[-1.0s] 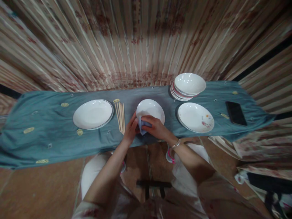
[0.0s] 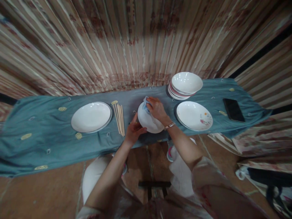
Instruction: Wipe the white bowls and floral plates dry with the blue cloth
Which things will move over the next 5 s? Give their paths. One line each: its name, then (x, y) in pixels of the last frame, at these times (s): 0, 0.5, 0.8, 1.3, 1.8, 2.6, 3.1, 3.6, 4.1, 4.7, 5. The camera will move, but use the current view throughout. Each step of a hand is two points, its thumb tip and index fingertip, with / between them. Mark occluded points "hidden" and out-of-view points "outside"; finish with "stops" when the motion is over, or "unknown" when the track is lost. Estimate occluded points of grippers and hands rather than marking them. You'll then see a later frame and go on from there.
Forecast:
white bowl: (151, 117) (151, 117) (146, 113) stops
blue cloth: (146, 105) (159, 113) (158, 116) (150, 121) (140, 120) (139, 113) (149, 106) (153, 115) (144, 118) (147, 110) (151, 115)
left hand: (148, 128)/(137, 113) (147, 128)/(136, 114) (143, 125)/(131, 112) (142, 125)/(129, 111) (143, 125)/(132, 111) (145, 126)/(134, 110) stops
right hand: (147, 104)/(144, 101) (158, 109)/(158, 109) (157, 112)/(156, 113) (152, 124)/(147, 122) (143, 122)/(137, 120) (143, 116)/(137, 108) (151, 110)/(148, 103) (155, 118)/(151, 116) (146, 122)/(140, 119) (149, 112)/(144, 108) (152, 115)/(148, 112)

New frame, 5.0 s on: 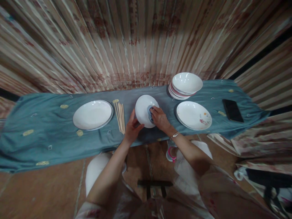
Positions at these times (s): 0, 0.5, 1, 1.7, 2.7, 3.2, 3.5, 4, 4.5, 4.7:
blue cloth: (151, 114) (145, 118) (139, 112) (150, 103) (153, 125) (146, 126) (143, 117) (144, 108) (153, 98) (156, 102)
right hand: (152, 114)/(148, 111) (148, 121)/(142, 118) (141, 114)/(135, 110) (153, 104)/(149, 101) (152, 126)/(149, 123) (143, 126)/(142, 122) (139, 117)/(139, 113) (141, 104)/(143, 102) (153, 96)/(153, 93) (156, 99)/(156, 97)

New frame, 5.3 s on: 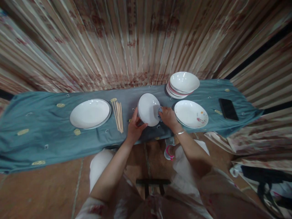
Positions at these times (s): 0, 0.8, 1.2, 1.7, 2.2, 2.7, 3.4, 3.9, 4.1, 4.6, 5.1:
blue cloth: (159, 111) (152, 118) (148, 119) (144, 113) (149, 108) (154, 113) (145, 116) (145, 107) (149, 103) (154, 109) (151, 117)
right hand: (159, 112)/(159, 111) (154, 121)/(151, 121) (150, 122)/(146, 120) (145, 115)/(141, 111) (148, 108)/(147, 105) (153, 113)/(152, 113) (146, 120)/(142, 117) (144, 106)/(142, 102) (149, 103)/(146, 101) (153, 110)/(152, 110) (150, 118)/(149, 118)

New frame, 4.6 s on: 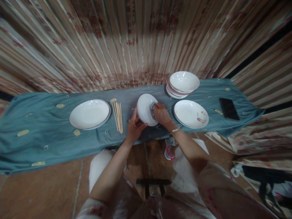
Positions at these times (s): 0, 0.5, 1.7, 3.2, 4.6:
white bowl: (148, 110) (148, 110) (146, 114) (136, 104) (139, 103)
blue cloth: (154, 109) (151, 117) (150, 122) (144, 92) (154, 107)
left hand: (149, 124)/(136, 108) (148, 123)/(134, 108) (142, 123)/(143, 123) (134, 109)/(134, 108) (133, 110)/(132, 108)
right hand: (153, 110)/(152, 110) (150, 119)/(149, 118) (146, 126)/(144, 122) (144, 98)/(142, 87) (154, 98)/(150, 98)

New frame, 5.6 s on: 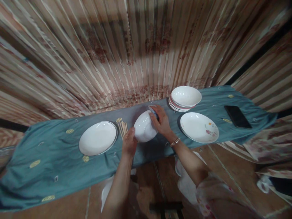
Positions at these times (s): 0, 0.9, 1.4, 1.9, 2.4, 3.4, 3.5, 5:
white bowl: (146, 127) (143, 126) (141, 126) (139, 127) (139, 127) (144, 123) (145, 122) (151, 125)
blue cloth: (154, 112) (151, 113) (155, 119) (153, 125) (150, 132) (136, 131) (137, 130) (158, 114)
left hand: (135, 127)/(138, 126) (132, 129)/(133, 128) (129, 128)/(130, 126) (128, 127)/(131, 124) (126, 129)/(128, 122) (132, 126)/(136, 127) (133, 126)/(137, 125) (148, 138)/(149, 135)
right hand: (152, 114)/(149, 107) (152, 119)/(149, 109) (152, 125)/(154, 115) (150, 131)/(151, 120) (146, 142)/(149, 128) (139, 138)/(132, 131) (139, 136)/(133, 128) (158, 110)/(153, 109)

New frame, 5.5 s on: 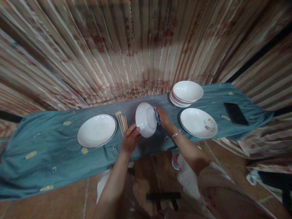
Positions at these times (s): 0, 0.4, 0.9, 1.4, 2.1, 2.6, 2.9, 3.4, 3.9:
white bowl: (146, 120) (140, 120) (136, 119) (138, 119) (142, 117) stops
blue cloth: (157, 116) (156, 117) (151, 123) (145, 125) (138, 125) (143, 117) (146, 113) (152, 116) (149, 121)
left hand: (141, 128)/(141, 125) (130, 122)/(127, 123) (128, 120)/(126, 121) (130, 120)/(128, 121) (131, 120)/(135, 121) (141, 124)/(136, 118) (142, 126)/(138, 118) (141, 126)/(138, 119) (140, 124)/(137, 117)
right hand: (156, 108)/(152, 111) (154, 111)/(150, 113) (152, 122)/(151, 114) (146, 133)/(142, 121) (142, 134)/(134, 125) (144, 125)/(140, 114) (147, 119)/(145, 108) (152, 122)/(150, 112) (150, 131)/(146, 119)

